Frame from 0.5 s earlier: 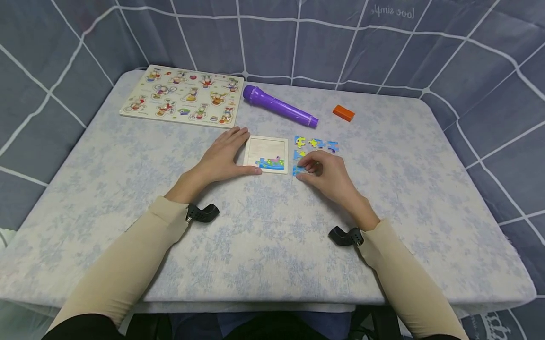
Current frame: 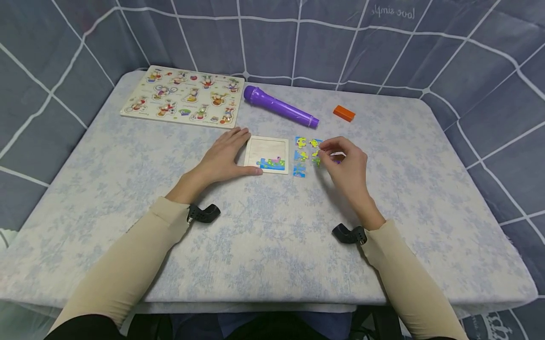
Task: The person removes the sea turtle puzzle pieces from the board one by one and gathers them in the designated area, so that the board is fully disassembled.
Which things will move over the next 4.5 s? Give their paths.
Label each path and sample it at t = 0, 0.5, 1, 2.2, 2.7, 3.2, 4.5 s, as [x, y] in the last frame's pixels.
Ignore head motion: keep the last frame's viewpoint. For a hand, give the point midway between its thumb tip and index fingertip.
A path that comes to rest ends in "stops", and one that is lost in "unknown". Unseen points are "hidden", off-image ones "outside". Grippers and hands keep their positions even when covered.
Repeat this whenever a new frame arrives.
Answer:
blue and green edge puzzle piece: [267, 164] [267, 164] [265, 164] [305, 161] [320, 172] stops
right hand: [317, 149] [289, 159] [264, 165] [303, 159] [322, 167] [316, 176] [312, 161]

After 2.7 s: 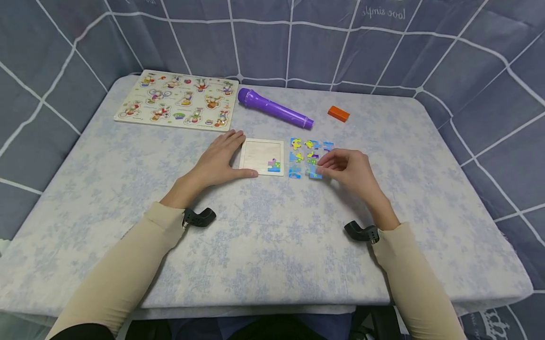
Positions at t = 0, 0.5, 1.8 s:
right hand: [317, 168] [311, 177] [306, 162]

